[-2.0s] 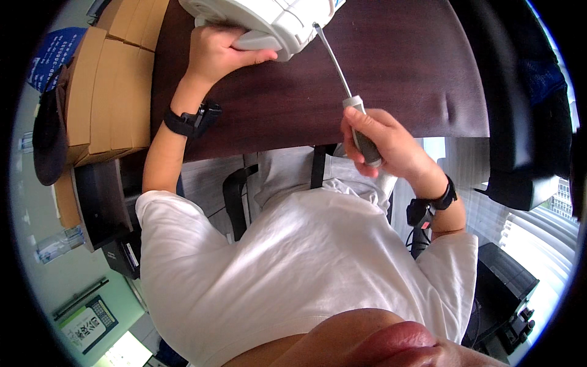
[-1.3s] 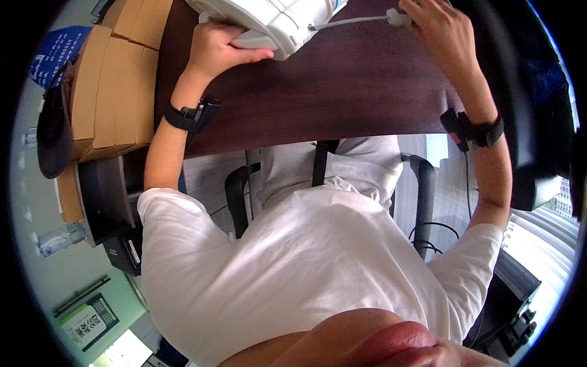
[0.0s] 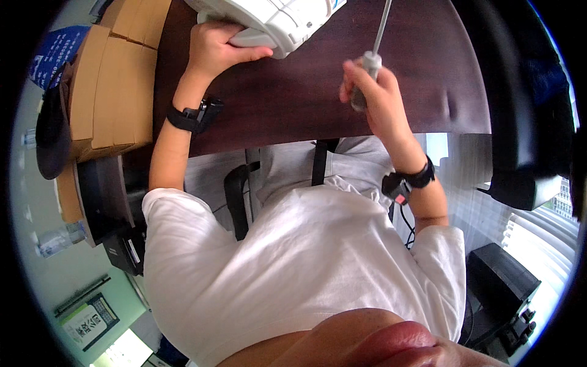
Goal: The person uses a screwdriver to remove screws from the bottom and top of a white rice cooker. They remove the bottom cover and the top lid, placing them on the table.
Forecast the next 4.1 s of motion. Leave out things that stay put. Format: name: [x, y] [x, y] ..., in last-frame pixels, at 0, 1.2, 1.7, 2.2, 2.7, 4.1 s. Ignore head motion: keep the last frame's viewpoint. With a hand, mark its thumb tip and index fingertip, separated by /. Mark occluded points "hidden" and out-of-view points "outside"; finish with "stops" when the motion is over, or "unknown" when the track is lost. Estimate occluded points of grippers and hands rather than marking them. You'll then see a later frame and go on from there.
gray-handled screwdriver: [373, 57] [361, 91] [354, 95] [384, 60] [411, 40] [377, 62]
right hand: [349, 65]/[348, 80] [368, 89]/[351, 111] [361, 91]/[344, 117] [379, 71]/[387, 55] [398, 55]/[400, 41] [373, 72]/[381, 59]

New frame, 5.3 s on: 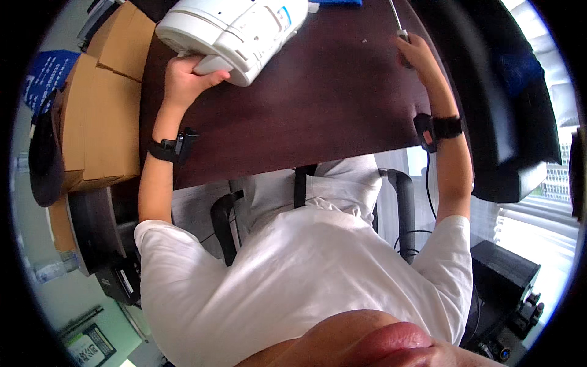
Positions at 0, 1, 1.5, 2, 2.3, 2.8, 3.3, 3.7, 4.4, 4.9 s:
white rice cooker body: [249, 29] [226, 59] [242, 51] [246, 58] [237, 83] [236, 85] [234, 91] [234, 91] [234, 88] [236, 84]
gray-handled screwdriver: [402, 33] [333, 74] [350, 64] [369, 71] [385, 79] [369, 84] [304, 153] [333, 109] [355, 75] [360, 81]
white rice cooker lid with handle: [198, 51] [171, 42] [205, 17] [211, 22] [208, 47] [206, 53] [202, 55] [200, 57] [204, 54] [209, 49]
small white plastic hinge cover: [249, 48] [251, 26] [283, 20] [288, 34] [278, 74] [279, 78] [279, 78] [279, 78] [340, 72] [331, 94]
left hand: [228, 75]/[216, 64] [196, 7]/[166, 28] outside/[213, 2] outside/[211, 7] [239, 40]/[200, 34] [244, 35]/[210, 35] [262, 30]/[218, 32] [263, 27]/[221, 31] [261, 29]/[221, 31] [250, 37]/[207, 30]
right hand: [388, 36]/[392, 43] [335, 67]/[320, 90] [354, 56]/[336, 83] [368, 70]/[362, 94] [380, 86]/[385, 107] [340, 93]/[344, 102] [285, 164]/[302, 172] [296, 119]/[311, 98] [324, 87]/[348, 62] [337, 84]/[349, 88]

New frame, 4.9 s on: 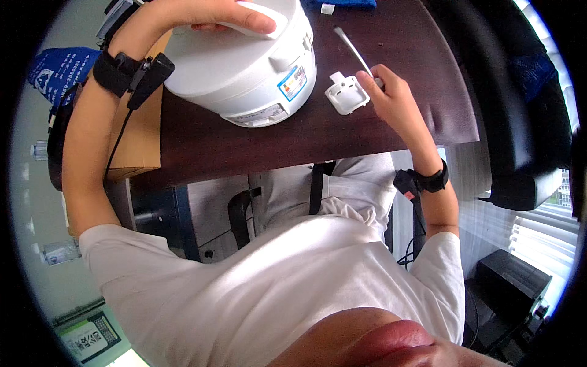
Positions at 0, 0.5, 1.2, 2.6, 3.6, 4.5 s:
white rice cooker body: [255, 81] [266, 92] [276, 95] stops
gray-handled screwdriver: [374, 80] [360, 83] [394, 104] [389, 83] [394, 73] [395, 71]
white rice cooker lid with handle: [229, 48] [233, 60] [248, 62] [246, 57] [249, 60] [242, 49]
left hand: [267, 36]/[227, 30] [293, 24]/[236, 32] [312, 24]/[257, 31] [300, 20]/[249, 28] [294, 7]/[244, 28] outside/[216, 13]
right hand: [352, 82]/[364, 87] [360, 82]/[360, 107] [397, 102]/[410, 134] [388, 79]/[408, 120] [392, 65]/[425, 110] [392, 67]/[424, 103]

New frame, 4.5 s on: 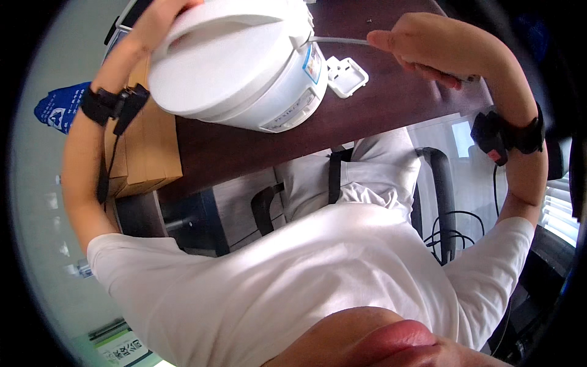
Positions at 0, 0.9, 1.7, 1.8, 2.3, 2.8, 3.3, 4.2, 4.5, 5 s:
white rice cooker body: [264, 88] [253, 98] [242, 61] [242, 65] [226, 72] [218, 74] [212, 113] [209, 103] [211, 109] [215, 119]
gray-handled screwdriver: [376, 43] [420, 39] [373, 31] [375, 34] [336, 46] [339, 24] [365, 31] [342, 79] [334, 90] [307, 114]
white rice cooker lid with handle: [225, 57] [206, 54] [208, 13] [209, 20] [181, 1] outside [172, 71] [173, 80] [171, 99] [174, 113]
left hand: outside/[194, 31] [189, 16]/[179, 8] outside [188, 0]/outside outside outside [145, 52]/[149, 9] [165, 49]/[168, 41] [163, 65]/[158, 62] [173, 87]/[167, 82]
right hand: [372, 40]/[416, 70] [406, 30]/[441, 69] [353, 34]/[384, 64] [349, 40]/[377, 64] [314, 58]/[339, 72] [321, 33]/[346, 50] [346, 37]/[363, 55] [325, 87]/[342, 89] [316, 101]/[333, 100] [288, 126]/[309, 120]

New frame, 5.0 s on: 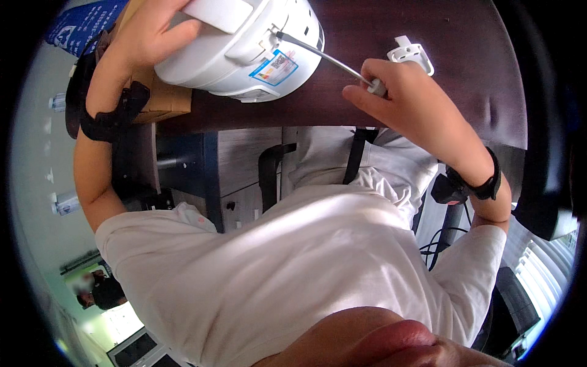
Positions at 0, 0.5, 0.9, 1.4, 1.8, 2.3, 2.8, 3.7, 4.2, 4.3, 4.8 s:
white rice cooker body: [257, 55] [256, 55] [255, 53] [257, 51] [258, 45] [275, 49] [276, 53] [266, 44] [258, 41] [252, 40] [251, 37]
gray-handled screwdriver: [373, 85] [366, 83] [360, 72] [351, 65] [369, 56] [396, 43] [413, 25] [426, 32] outside outside outside
white rice cooker lid with handle: [209, 35] [204, 36] [199, 34] [192, 28] [194, 23] [220, 25] [225, 26] [138, 34] [178, 30] [179, 31] [189, 10]
left hand: [219, 3]/outside outside/[212, 0] outside outside outside outside outside [120, 56]/[125, 46] [161, 45]/[167, 33] [163, 45]/[169, 31] [169, 22]/[174, 5]
right hand: [349, 91]/[370, 93] [338, 86]/[364, 89] [332, 73]/[357, 82] [336, 69]/[351, 70] [342, 65]/[364, 75] [370, 54]/[393, 77] [402, 47]/[429, 67] [403, 36]/[410, 47] outside/[346, 12] outside/[336, 4] outside

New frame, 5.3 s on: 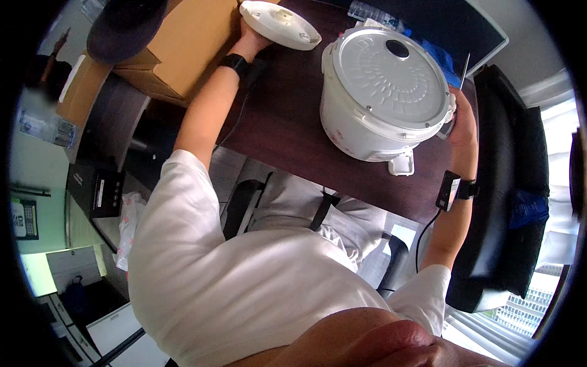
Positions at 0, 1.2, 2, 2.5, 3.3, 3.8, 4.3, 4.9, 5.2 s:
white rice cooker body: [381, 99] [404, 112] stops
gray-handled screwdriver: [460, 92] [428, 155] [427, 155] [446, 209] [414, 204] [453, 149] [456, 149] [459, 149] [444, 133]
white rice cooker lid with handle: [280, 25] [284, 29] [291, 31] stops
small white plastic hinge cover: [401, 164] [401, 164] [414, 155] [451, 188] [305, 68] hidden hidden hidden hidden
left hand: [247, 7]/[266, 6] [264, 43]/[270, 44] [333, 134]/[328, 87] [342, 129]/[344, 87] [297, 92]/[302, 46] [279, 36]/[273, 19] [266, 79]/[262, 75] [295, 123]/[290, 123] [297, 131]/[292, 130]
right hand: [448, 85]/[439, 85] [424, 153]/[432, 145] [415, 158]/[419, 158] [442, 195]/[442, 198] [394, 206]/[400, 203] [442, 146]/[454, 140] [439, 130]/[443, 132] [447, 145]/[450, 147] [439, 135]/[444, 134]

